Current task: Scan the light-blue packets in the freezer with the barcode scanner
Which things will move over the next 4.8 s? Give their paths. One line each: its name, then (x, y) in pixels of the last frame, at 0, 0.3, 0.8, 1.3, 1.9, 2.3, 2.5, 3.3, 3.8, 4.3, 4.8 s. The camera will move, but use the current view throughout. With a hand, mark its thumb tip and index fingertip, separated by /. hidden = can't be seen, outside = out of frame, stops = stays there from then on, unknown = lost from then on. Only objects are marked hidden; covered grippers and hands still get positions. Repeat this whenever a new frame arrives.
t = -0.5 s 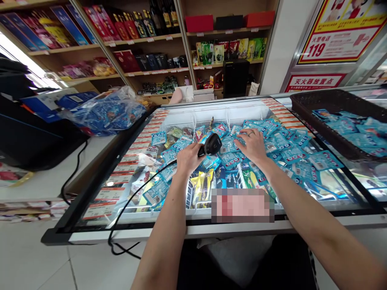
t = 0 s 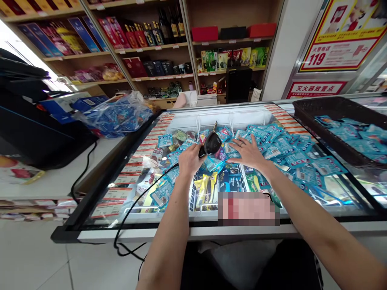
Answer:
black corded barcode scanner: (210, 145) (191, 143) (147, 153) (150, 154) (150, 155) (155, 156) (158, 156) (171, 155) (206, 145) (217, 145) (219, 147)
light-blue packet: (162, 193) (162, 194) (161, 196) (187, 166) (185, 169) (185, 169) (185, 169) (185, 169) hidden hidden hidden
light-blue packet: hidden hidden hidden hidden (163, 140) (182, 148) (199, 141) (206, 138) (239, 134) stops
left hand: (205, 154)/(204, 147) (186, 154)/(183, 146) (147, 164)/(142, 159) (148, 164)/(143, 159) (148, 165)/(143, 159) (151, 167)/(147, 159) (154, 167)/(151, 159) (165, 165)/(163, 157) (199, 153)/(198, 146) (211, 153)/(210, 146) (212, 155)/(212, 147)
right hand: (229, 161)/(229, 144) (225, 157)/(223, 144) (159, 203)/(158, 171) (179, 176)/(177, 161) (165, 151)/(170, 150) (186, 146)/(189, 146) (199, 145)/(200, 135) (210, 142)/(212, 137) (245, 135)/(247, 128) (250, 136)/(250, 129) (249, 136)/(249, 130)

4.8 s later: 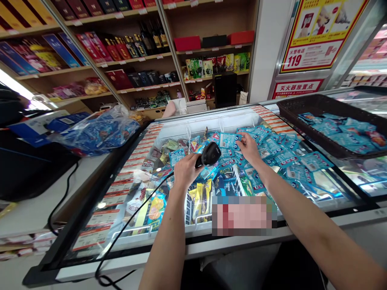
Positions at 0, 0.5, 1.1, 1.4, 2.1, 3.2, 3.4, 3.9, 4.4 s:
black corded barcode scanner: (209, 155) (210, 156) (201, 153) (190, 150) (181, 149) (194, 150) (201, 153) (207, 155) (209, 156)
light-blue packet: hidden hidden (223, 154) (223, 154) (209, 161) (230, 135) (231, 138) stops
left hand: (203, 164)/(201, 156) (203, 164)/(202, 156) (196, 163)/(193, 155) (187, 160)/(183, 153) (180, 158)/(175, 153) (191, 160)/(187, 154) (196, 163)/(194, 155) (201, 164)/(199, 156) (203, 165)/(201, 157)
right hand: (238, 141)/(237, 135) (238, 141)/(238, 134) (238, 142)/(236, 137) (232, 145)/(228, 141) (210, 162)/(205, 158) (232, 136)/(236, 134) (235, 138)/(238, 137) stops

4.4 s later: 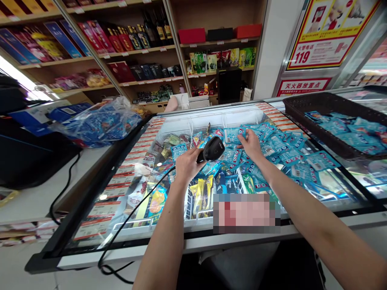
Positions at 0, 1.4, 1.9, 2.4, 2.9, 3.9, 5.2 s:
black corded barcode scanner: (212, 151) (187, 147) (188, 149) (189, 149) (189, 149) (189, 149) (213, 144)
light-blue packet: hidden hidden hidden (212, 158) (215, 162) (218, 142) (236, 130)
left hand: (205, 160)/(204, 151) (183, 157)/(179, 150) (184, 158)/(180, 151) (185, 159)/(181, 152) (185, 159)/(181, 152) (185, 159)/(181, 152) (207, 154)/(205, 146)
right hand: (238, 135)/(241, 133) (229, 146)/(228, 142) (213, 163)/(207, 151) (211, 166)/(211, 156) (214, 171)/(212, 160) (224, 143)/(227, 137) (242, 132)/(243, 135)

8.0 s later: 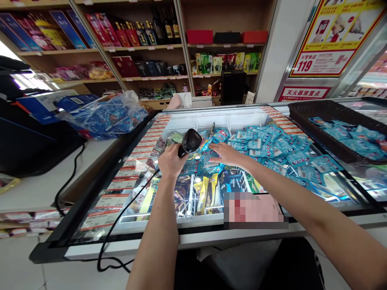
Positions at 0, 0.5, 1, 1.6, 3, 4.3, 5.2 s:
black corded barcode scanner: (190, 143) (196, 144) (210, 150) (215, 152) (183, 140) (183, 151) (221, 147)
light-blue packet: (211, 156) (223, 149) (236, 140) (237, 140) (243, 139) hidden hidden
light-blue packet: hidden hidden hidden hidden hidden (222, 144) (241, 137)
left hand: (187, 152)/(183, 146) (193, 154)/(189, 147) (204, 158)/(202, 151) (208, 160)/(207, 153) (183, 150)/(176, 144) (179, 161)/(175, 153) (215, 155)/(213, 148)
right hand: (210, 162)/(208, 150) (225, 142)/(227, 139) (243, 140)/(246, 138) (242, 141)/(246, 139) (250, 140)/(249, 135) (229, 147)/(232, 142) (248, 138)/(250, 133)

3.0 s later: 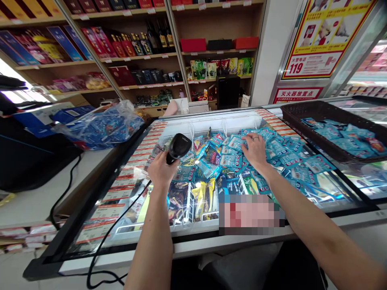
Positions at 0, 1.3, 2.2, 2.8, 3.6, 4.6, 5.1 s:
black corded barcode scanner: (178, 147) (178, 158) (215, 152) (216, 153) (214, 152) (169, 144) (169, 144)
light-blue packet: hidden (216, 150) (234, 142) (234, 142) (234, 143) (229, 148) (229, 148)
light-blue packet: (184, 152) (184, 152) (184, 152) (184, 152) (184, 152) (184, 152) (194, 153)
left hand: (178, 158)/(171, 152) (175, 169)/(170, 160) (209, 161)/(207, 153) (209, 162)/(208, 155) (207, 161)/(206, 154) (171, 153)/(165, 151) (172, 153)/(166, 151)
right hand: (243, 144)/(242, 139) (223, 152)/(226, 147) (241, 142)/(243, 138) (241, 144)/(242, 139) (240, 144)/(242, 138) (195, 165)/(189, 161) (193, 154)/(196, 146)

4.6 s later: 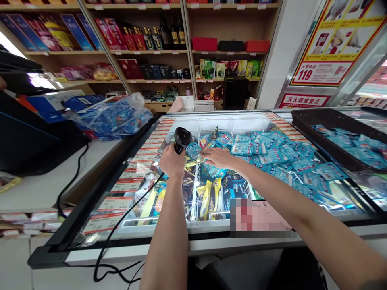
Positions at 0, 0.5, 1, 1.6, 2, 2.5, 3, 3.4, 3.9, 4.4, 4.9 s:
black corded barcode scanner: (182, 139) (183, 139) (205, 142) (229, 151) (231, 152) (232, 152) (218, 146) (227, 148) (239, 145) (239, 145) hidden
light-blue packet: (194, 150) (205, 150) (235, 144) (251, 140) (250, 141) (250, 142) (264, 138) (264, 138) (291, 132) hidden hidden
left hand: (184, 148)/(178, 145) (184, 148)/(178, 145) (202, 151)/(197, 146) (222, 160)/(220, 152) (224, 160)/(223, 152) (224, 160)/(224, 152) (215, 155)/(212, 148) (225, 159)/(222, 146) (233, 150)/(227, 129) (244, 159)/(250, 133) (284, 144)/(265, 164)
right hand: (206, 162)/(200, 158) (205, 151)/(207, 143) (239, 138)/(240, 137) (258, 140)/(261, 138) (257, 141)/(260, 139) (257, 141)/(261, 139) (272, 139)/(275, 134) (272, 137)/(276, 132) (268, 145)/(278, 118) (272, 162)/(275, 131) (310, 145)/(281, 164)

